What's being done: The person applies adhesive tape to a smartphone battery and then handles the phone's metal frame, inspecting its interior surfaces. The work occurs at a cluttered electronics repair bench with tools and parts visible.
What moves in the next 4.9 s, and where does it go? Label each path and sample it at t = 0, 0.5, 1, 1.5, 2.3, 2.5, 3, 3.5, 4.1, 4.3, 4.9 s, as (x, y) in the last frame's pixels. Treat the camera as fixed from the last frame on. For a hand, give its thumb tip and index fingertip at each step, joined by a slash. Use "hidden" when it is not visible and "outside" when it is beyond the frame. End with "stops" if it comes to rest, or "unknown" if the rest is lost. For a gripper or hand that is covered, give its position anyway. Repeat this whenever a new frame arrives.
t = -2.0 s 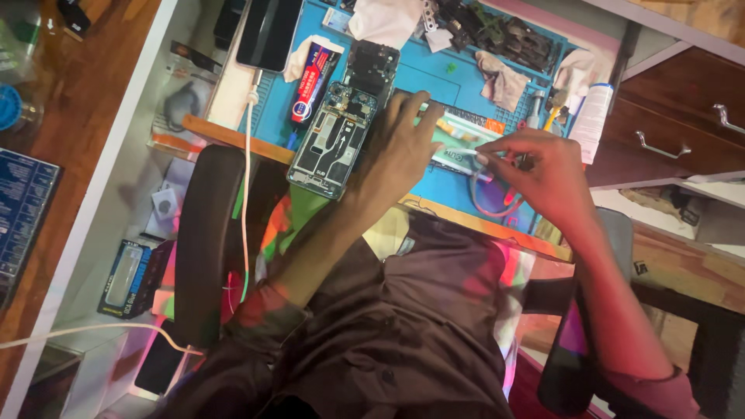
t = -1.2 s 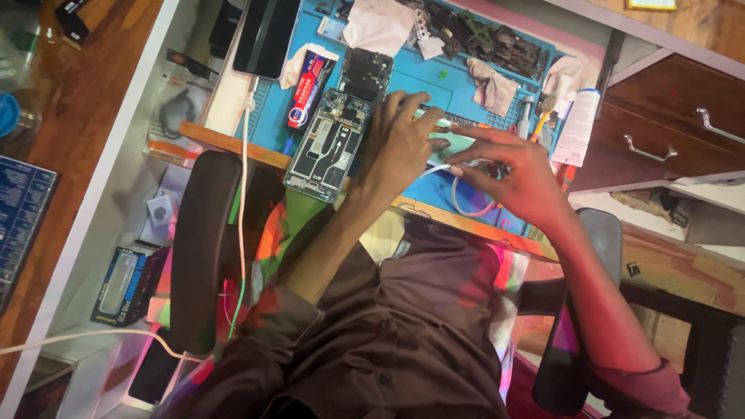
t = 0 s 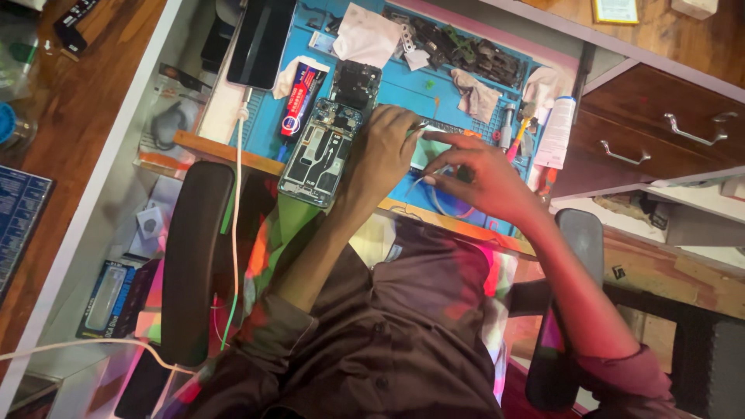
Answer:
thin roll of white adhesive tape: (452, 191) (469, 194) (470, 200) (478, 201) (465, 186) (449, 181) (437, 182) (436, 180) stops
left hand: (417, 132)/(413, 120) (419, 137)/(416, 124) (420, 139)/(417, 124) (425, 143)/(417, 122) (399, 145)/(396, 134) (387, 147)/(385, 125) (390, 149)/(385, 131) (389, 150)/(386, 141) (391, 150)/(387, 137) stops
right hand: (434, 184)/(428, 173) (464, 183)/(451, 168) (447, 190)/(443, 179) (457, 188)/(453, 178) (456, 160)/(454, 151) (437, 145)/(437, 135) (425, 147)/(423, 136) (421, 143)/(421, 131) stops

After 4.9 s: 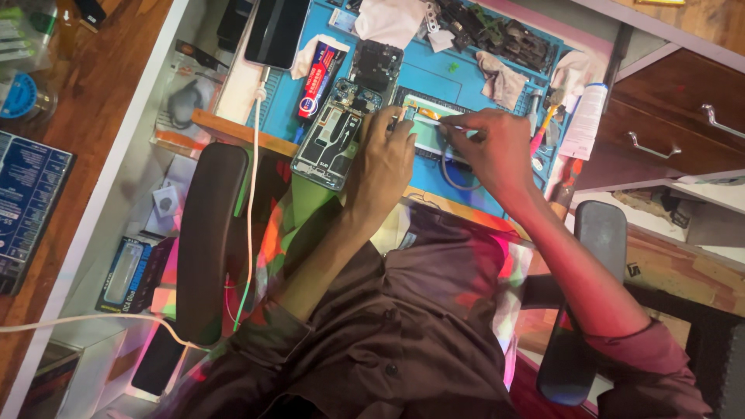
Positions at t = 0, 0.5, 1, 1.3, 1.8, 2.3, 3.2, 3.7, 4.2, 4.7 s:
thin roll of white adhesive tape: (462, 166) (467, 172) (505, 177) (505, 177) (505, 177) (505, 177) (515, 181) (522, 180) stops
left hand: (417, 138)/(411, 122) (427, 144)/(419, 120) (425, 145)/(418, 118) (426, 145)/(418, 118) (425, 145)/(418, 118) (426, 144)/(418, 118) (438, 143)/(435, 124) (433, 143)/(434, 121) (451, 152)/(448, 132) (508, 143)/(489, 156)
right hand: (449, 131)/(447, 116) (453, 141)/(451, 121) (483, 158)/(476, 139) (486, 158)/(478, 138) (486, 157)/(477, 139) (484, 159)/(477, 138) (497, 167)/(491, 141) (505, 173)/(496, 142) (518, 167)/(514, 138) (524, 162)/(520, 142)

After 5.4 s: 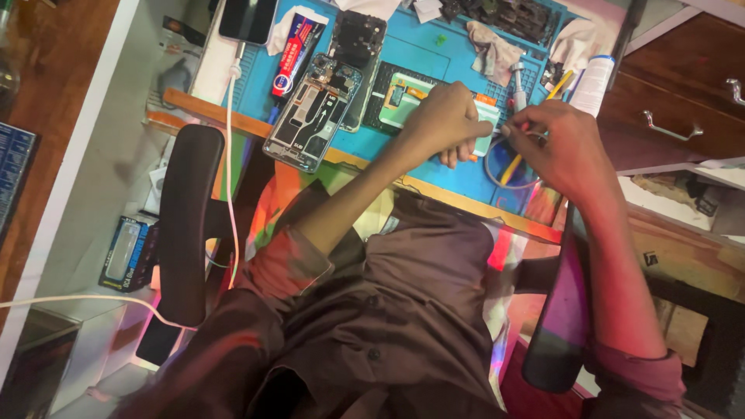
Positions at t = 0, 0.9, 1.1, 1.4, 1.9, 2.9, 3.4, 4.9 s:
thin roll of white adhesive tape: (513, 162) (512, 163) (512, 162) (512, 164) (548, 141) (457, 150) (438, 144) (435, 145)
left hand: (490, 127)/(466, 147) (488, 122)/(468, 140) (488, 123)/(467, 139) (489, 122)/(465, 137) (488, 118)/(466, 136) (417, 115)/(406, 121) (386, 123)/(381, 109) (396, 135)/(394, 113)
right hand: (509, 133)/(513, 123) (503, 141)/(512, 127) (505, 142)/(511, 126) (504, 142)/(511, 126) (536, 125)/(539, 119) (437, 134)/(439, 118) (414, 117)/(422, 101) (412, 115)/(420, 100)

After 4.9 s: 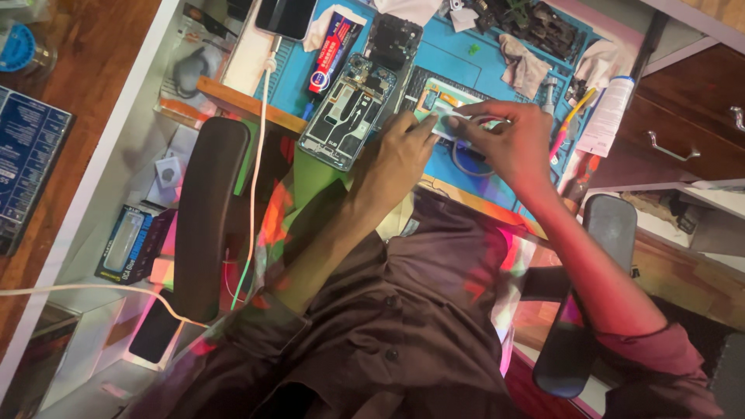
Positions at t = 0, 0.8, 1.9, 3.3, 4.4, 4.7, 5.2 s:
thin roll of white adhesive tape: (475, 152) (473, 154) (475, 153) (511, 167) (527, 170) (540, 181) (547, 180)
left hand: (436, 140)/(436, 118) (437, 143)/(434, 118) (434, 141)/(433, 119) (440, 137)/(438, 104) (440, 138)/(454, 113) stops
right hand: (455, 122)/(463, 107) (454, 122)/(461, 110) (453, 123)/(462, 109) (488, 142)/(479, 127) (515, 157)/(507, 137) (526, 158)/(520, 138) (525, 158)/(517, 140)

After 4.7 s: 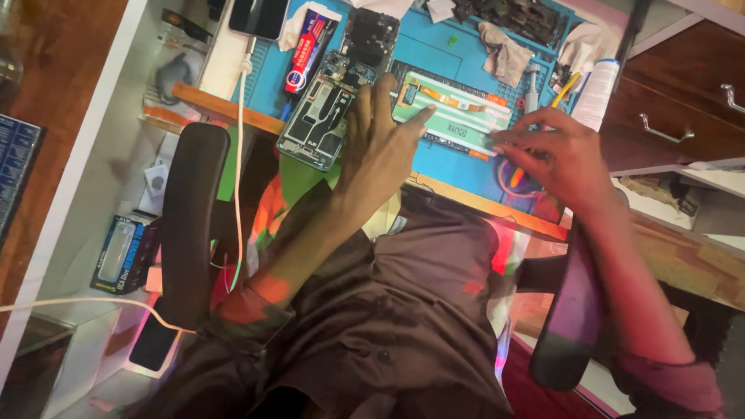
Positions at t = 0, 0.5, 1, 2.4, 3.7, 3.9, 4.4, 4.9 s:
thin roll of white adhesive tape: (521, 173) (527, 172) (525, 174) (531, 181) (541, 175) (539, 174) (465, 162) (442, 152)
left hand: (418, 132)/(430, 107) (415, 132)/(431, 107) (460, 157)/(468, 130) (497, 134)/(477, 136) (503, 135)/(485, 144) (505, 137)/(485, 148) (435, 147)/(430, 148) (398, 98)/(385, 109)
right hand: (507, 151)/(498, 131) (505, 151)/(496, 134) (502, 148)/(494, 133) (517, 143)/(519, 133) (531, 153)/(534, 139) (530, 148)/(532, 137) (450, 160)/(449, 145) (429, 121)/(430, 111)

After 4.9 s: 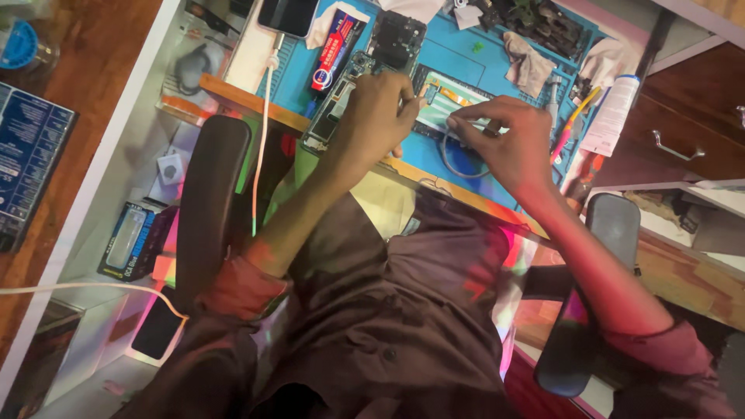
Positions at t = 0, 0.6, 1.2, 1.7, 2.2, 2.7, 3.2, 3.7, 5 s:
thin roll of white adhesive tape: (467, 154) (462, 159) (459, 161) (462, 160) (465, 159) (468, 161) (505, 171) (506, 170) (516, 170)
left hand: (428, 98)/(413, 108) (420, 138)/(406, 135) (424, 148)/(412, 114) (428, 149)/(413, 106) (430, 148)/(414, 102) (428, 147)/(416, 120) (424, 141)/(412, 137) (424, 140)/(414, 120) (440, 141)/(440, 106)
right hand: (457, 123)/(458, 112) (448, 120)/(455, 115) (445, 123)/(454, 119) (447, 124)/(457, 119) (449, 123)/(455, 115) (451, 130)/(454, 112) (487, 149)/(478, 132) (485, 147)/(478, 129) (495, 154)/(483, 133)

